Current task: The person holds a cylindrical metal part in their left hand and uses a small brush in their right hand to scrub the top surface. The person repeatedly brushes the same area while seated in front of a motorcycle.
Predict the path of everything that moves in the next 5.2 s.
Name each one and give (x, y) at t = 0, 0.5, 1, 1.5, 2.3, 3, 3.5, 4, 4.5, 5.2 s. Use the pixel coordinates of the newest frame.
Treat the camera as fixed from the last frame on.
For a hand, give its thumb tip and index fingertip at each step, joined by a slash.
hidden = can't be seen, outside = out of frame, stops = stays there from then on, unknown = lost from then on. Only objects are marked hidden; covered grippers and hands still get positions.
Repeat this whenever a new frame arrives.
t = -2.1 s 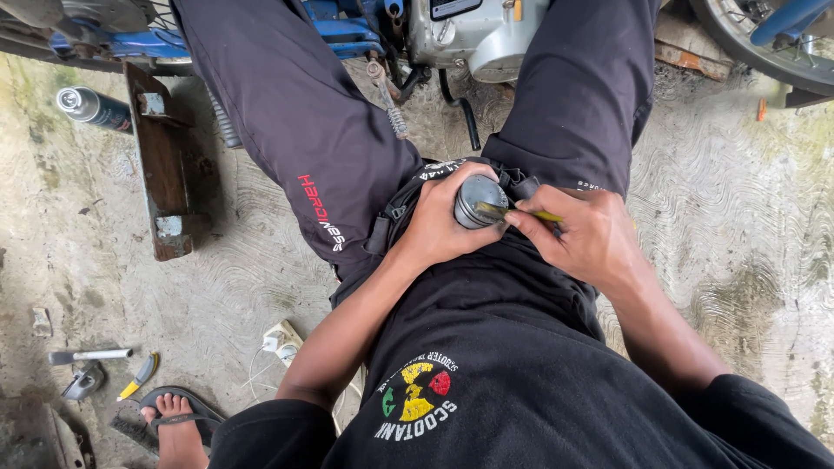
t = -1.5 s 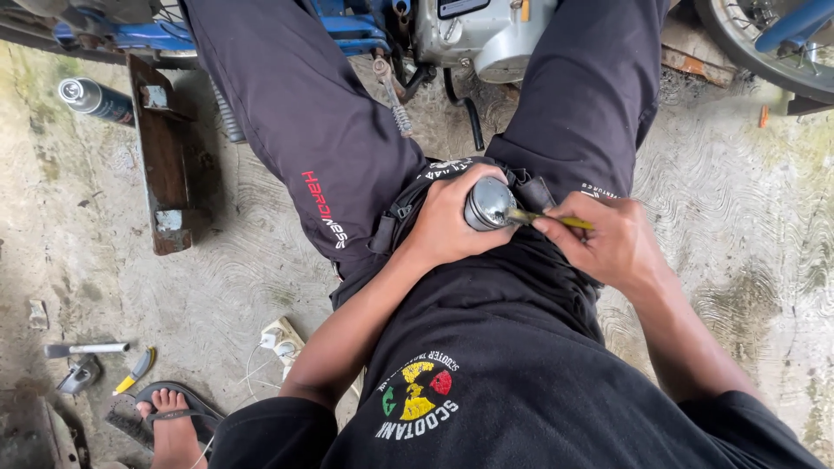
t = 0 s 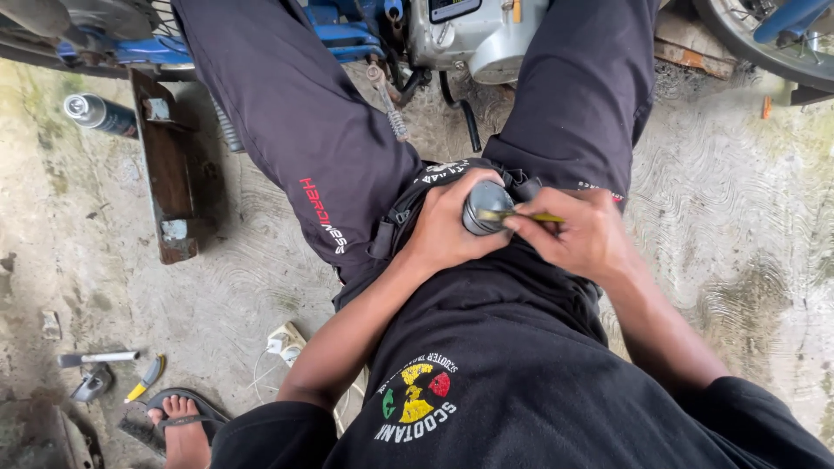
small yellow-handled wire brush: (524, 216) (519, 217) (519, 215) (518, 221) (525, 227) (517, 231) (537, 218) (546, 201) (544, 210) (534, 218)
right hand: (512, 220)/(522, 215) (509, 217)/(519, 216) (508, 217)/(517, 214) (508, 221)/(517, 220) (511, 230)/(518, 225) (507, 234)/(515, 228) (527, 218)/(537, 217) (540, 202)/(550, 202) (533, 210)/(545, 212) (528, 217)/(536, 215)

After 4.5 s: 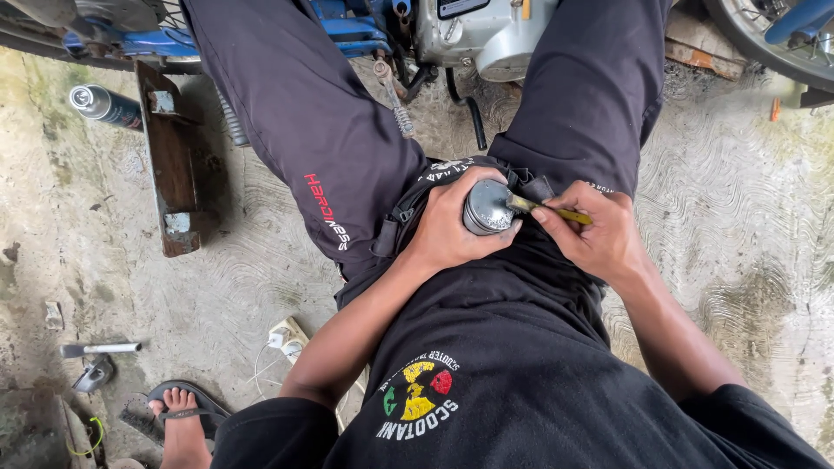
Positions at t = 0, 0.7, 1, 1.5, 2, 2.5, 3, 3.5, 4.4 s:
small yellow-handled wire brush: (549, 210) (538, 218) (539, 219) (543, 203) (543, 202) (538, 189) (530, 183) (537, 192) (538, 196)
right hand: (537, 209)/(549, 212) (532, 216)/(540, 214) (532, 218)/(542, 217) (533, 205)/(540, 204) (532, 202)/(540, 203) (532, 188)/(544, 191) (527, 183)/(539, 189) (536, 196)/(552, 200) (537, 197)/(557, 201)

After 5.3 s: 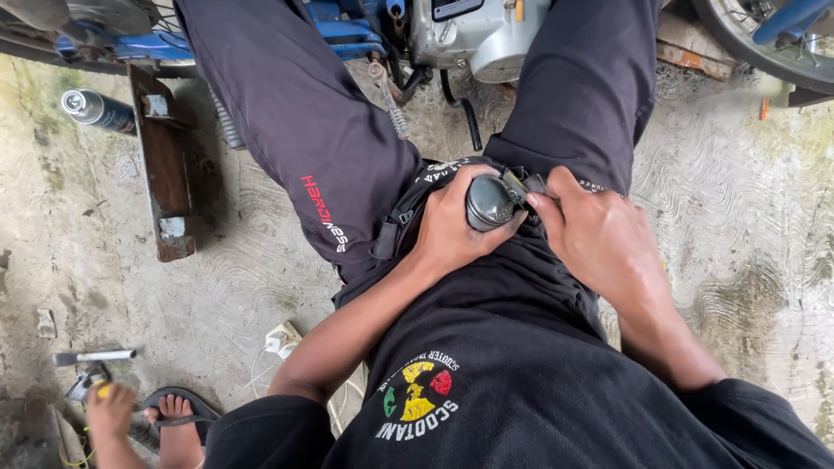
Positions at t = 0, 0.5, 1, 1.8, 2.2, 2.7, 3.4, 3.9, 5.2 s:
right hand: (537, 202)/(558, 207) (531, 195)/(553, 200) (529, 188)/(545, 196) (528, 196)/(541, 206) (523, 206)/(536, 208) (530, 198)/(543, 203) (526, 211)/(539, 213) (527, 211)/(539, 212) (516, 212)/(525, 208)

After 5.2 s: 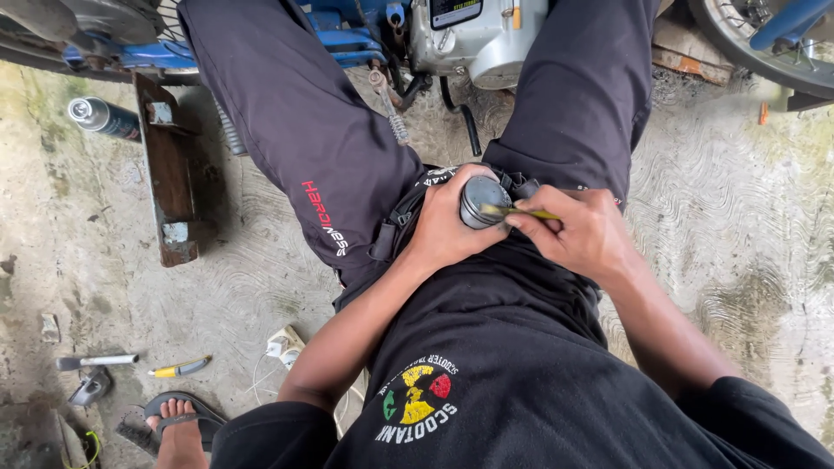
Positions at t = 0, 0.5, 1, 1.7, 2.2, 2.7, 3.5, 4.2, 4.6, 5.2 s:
cylindrical metal piston: (483, 203) (484, 202) (485, 203) (484, 203) (480, 202) (481, 204) (475, 205) (475, 187) (471, 190) (464, 188)
small yellow-handled wire brush: (521, 212) (520, 210) (525, 211) (517, 216) (522, 210) (536, 199) (519, 203) (517, 182) (509, 180) (500, 189)
left hand: (509, 224)/(493, 180) (510, 221)/(495, 180) (511, 220)/(496, 176) (508, 224)/(495, 178) (508, 222)/(495, 178) (509, 221)/(496, 178) (493, 197)/(492, 167) (467, 164)/(485, 136) (456, 166)/(477, 143) (438, 155)/(472, 143)
right hand: (513, 216)/(522, 212) (509, 213)/(520, 211) (514, 212)/(525, 207) (509, 219)/(515, 216) (506, 208)/(518, 206) (523, 200)/(530, 201) (510, 197)/(512, 193) (520, 185)/(522, 166) (508, 179)/(505, 168) (495, 190)/(494, 188)

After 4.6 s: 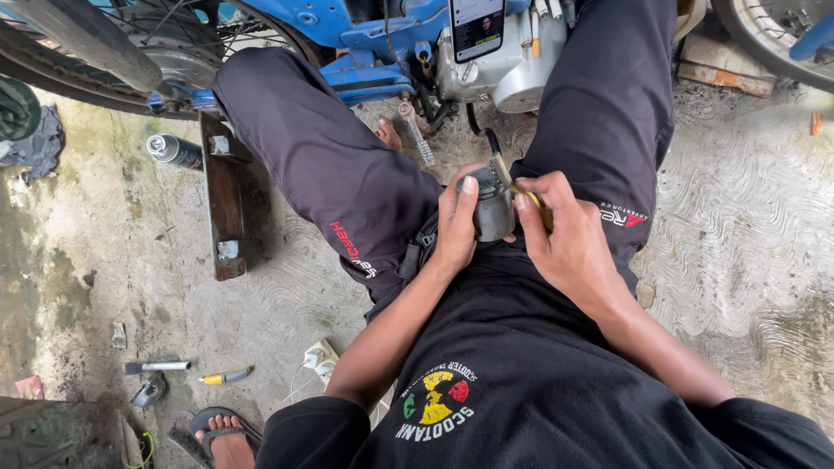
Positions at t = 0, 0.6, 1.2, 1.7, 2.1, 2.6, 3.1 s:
small yellow-handled wire brush: (524, 194) (516, 203) (529, 216) (526, 208) (536, 208) (547, 201) (543, 212)
left hand: (474, 182)/(496, 161) (458, 173)/(491, 161) (449, 164)/(485, 159) (455, 168)/(492, 159) (479, 175)/(492, 169) (472, 175)/(500, 168) (467, 178)/(496, 181)
right hand: (523, 193)/(521, 183) (512, 204)/(511, 202) (524, 220)/(523, 216) (520, 207)/(518, 210) (523, 204)/(530, 205) (538, 191)/(545, 195) (528, 200)/(538, 207)

